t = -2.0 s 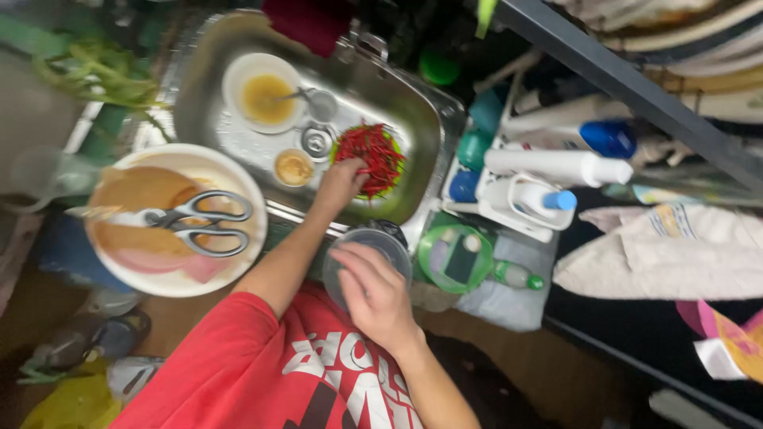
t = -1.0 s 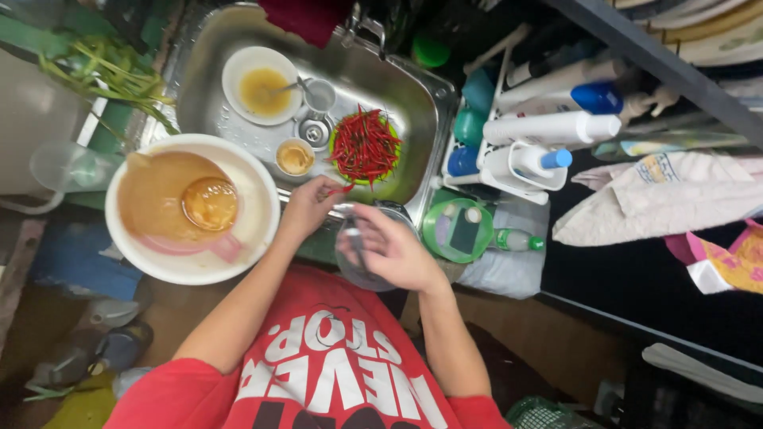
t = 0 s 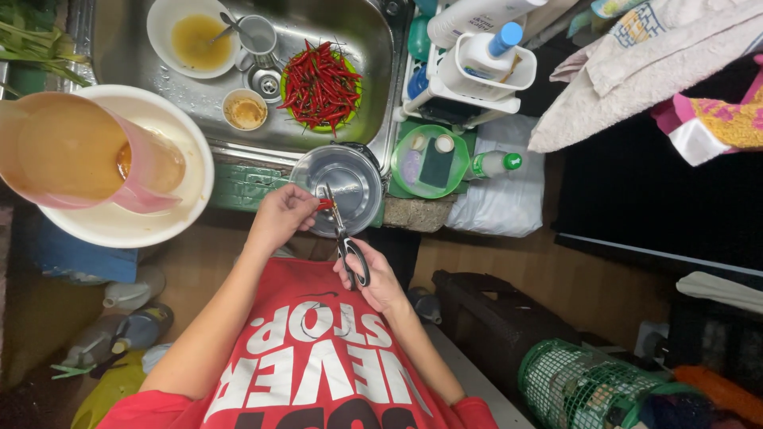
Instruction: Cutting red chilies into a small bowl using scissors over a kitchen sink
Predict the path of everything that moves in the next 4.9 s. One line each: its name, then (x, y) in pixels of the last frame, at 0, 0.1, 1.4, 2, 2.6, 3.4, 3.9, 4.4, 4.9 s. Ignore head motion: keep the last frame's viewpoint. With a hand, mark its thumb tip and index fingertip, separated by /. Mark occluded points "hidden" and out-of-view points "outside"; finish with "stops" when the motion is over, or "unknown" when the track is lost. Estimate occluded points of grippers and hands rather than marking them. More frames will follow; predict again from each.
left hand: (317, 204)/(313, 204) (317, 203)/(314, 204) (329, 207)/(325, 208) (327, 201)/(323, 201) (328, 209)/(327, 203) stops
right hand: (347, 257)/(340, 239) (348, 258)/(342, 240) (349, 251)/(347, 250) (360, 244)/(349, 248) (353, 250)/(351, 245) (357, 240)/(351, 241) (353, 249)/(347, 240) (358, 241)/(349, 240) (349, 248)/(346, 239)

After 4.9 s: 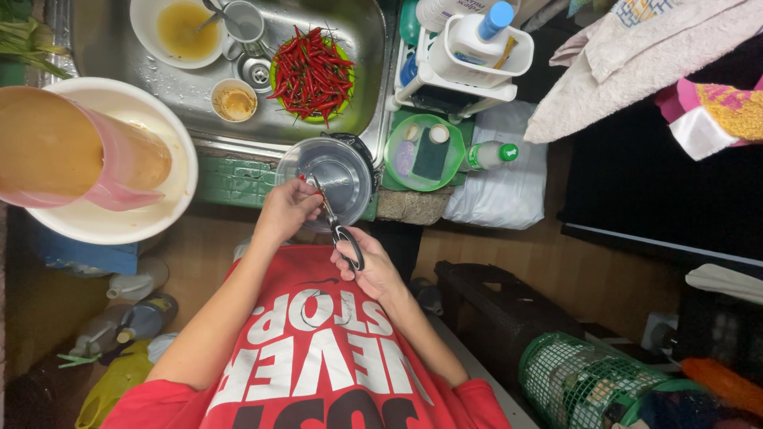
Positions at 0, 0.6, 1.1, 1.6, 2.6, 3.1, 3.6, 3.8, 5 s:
black and gray kitchen scissors: (336, 226) (342, 223) (340, 224) (339, 222) (339, 223) (339, 220) (340, 223) (347, 223) (347, 211)
small bunch of red chilies: (317, 193) (322, 192) (321, 194) (323, 196) (317, 193) (319, 191) (311, 181) (280, 147) hidden
left hand: (321, 200)/(318, 196) (317, 197)/(321, 192) (319, 198)/(317, 199) (323, 203)/(321, 203) (318, 203)/(316, 201) (321, 202)/(319, 200) (314, 190)/(314, 187) (278, 145)/(274, 143) (120, 260)/(125, 255)
right hand: (337, 243)/(334, 234) (351, 236)/(342, 233) (342, 241)/(339, 233) (345, 237)/(340, 234) (347, 235)/(340, 233) (347, 233)/(340, 231) (345, 238)/(340, 228) (355, 237)/(349, 228) (360, 222)/(355, 222)

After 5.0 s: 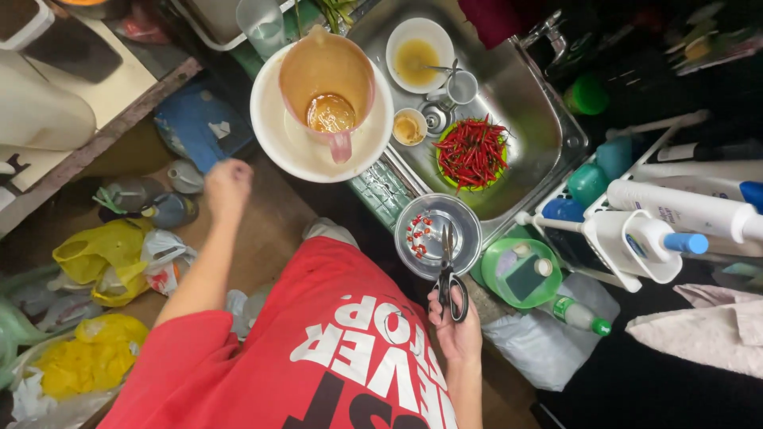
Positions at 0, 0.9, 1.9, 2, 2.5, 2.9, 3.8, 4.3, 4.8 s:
black and gray kitchen scissors: (447, 273) (436, 273) (438, 273) (436, 275) (440, 273) (437, 275) (429, 276) (426, 272) (423, 272)
small bunch of red chilies: hidden hidden hidden hidden (466, 165) (432, 229) (419, 234) stops
left hand: (242, 170)/(247, 169) (468, 160)/(479, 155) (485, 158)/(478, 151) (491, 147)/(479, 147) (462, 170)/(471, 164) (421, 229)/(429, 223) (411, 232)/(416, 228) (411, 235)/(417, 232) (413, 238)/(417, 235)
right hand: (453, 289)/(444, 285) (436, 292)/(436, 280) (436, 290)/(436, 277) (434, 291)/(434, 277) (439, 289)/(437, 274) (439, 294)/(435, 275) (431, 291)/(422, 281) (431, 289)/(415, 284) (422, 288)/(416, 281)

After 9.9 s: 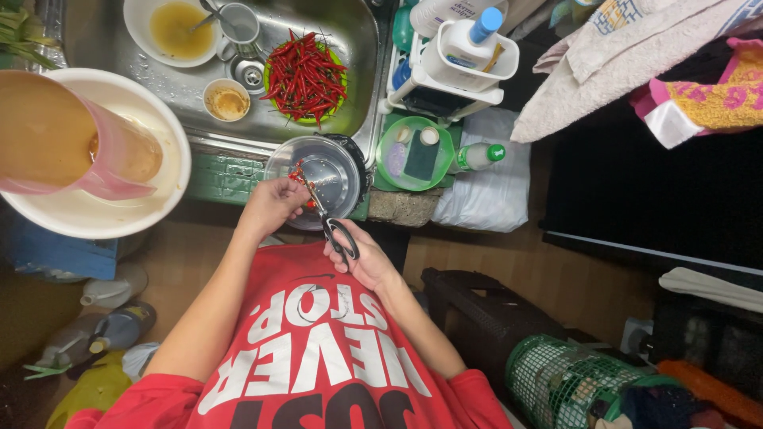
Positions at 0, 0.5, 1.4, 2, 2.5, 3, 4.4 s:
left hand: (308, 197)/(306, 194) (304, 186)/(303, 182) (310, 195)/(310, 188) (307, 197)/(307, 191) (303, 199)/(302, 192) (134, 268)/(137, 262) (291, 60)/(285, 56)
right hand: (335, 232)/(327, 224) (339, 231)/(330, 223) (334, 232)/(327, 224) (338, 230)/(329, 228) (334, 235)/(329, 225) (351, 225)/(353, 226) (332, 237)/(333, 222)

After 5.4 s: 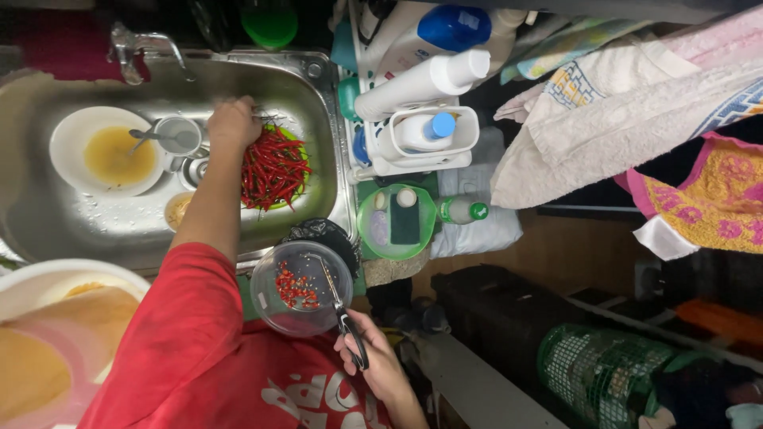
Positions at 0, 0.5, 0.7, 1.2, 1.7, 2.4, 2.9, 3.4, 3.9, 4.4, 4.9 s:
black and gray kitchen scissors: (342, 315) (337, 316) (338, 318) (348, 323) (335, 328) (331, 325) (327, 325) (327, 326) (329, 324) (337, 328) (330, 324)
small bunch of red chilies: hidden hidden (240, 147) (268, 230) (294, 295) (295, 301) (296, 307) (295, 308) (295, 303) (289, 297) (291, 298)
left hand: (254, 118)/(251, 109) (246, 114)/(242, 113) (244, 152)/(239, 154) (268, 238)/(246, 235) (297, 304)/(286, 296) (294, 310)/(286, 303) (299, 314)/(294, 307) (298, 315)/(293, 307) (296, 309)/(291, 299) (273, 297)/(273, 288) (286, 300)/(282, 292)
right hand: (347, 336)/(344, 311) (343, 339)/(341, 313) (343, 341)/(338, 315) (359, 345)/(348, 320) (347, 350)/(336, 325) (346, 335)/(332, 336) (338, 340)/(332, 334) (338, 344)/(331, 332) (343, 334)/(336, 334) (353, 337)/(352, 345) (343, 336)/(332, 332)

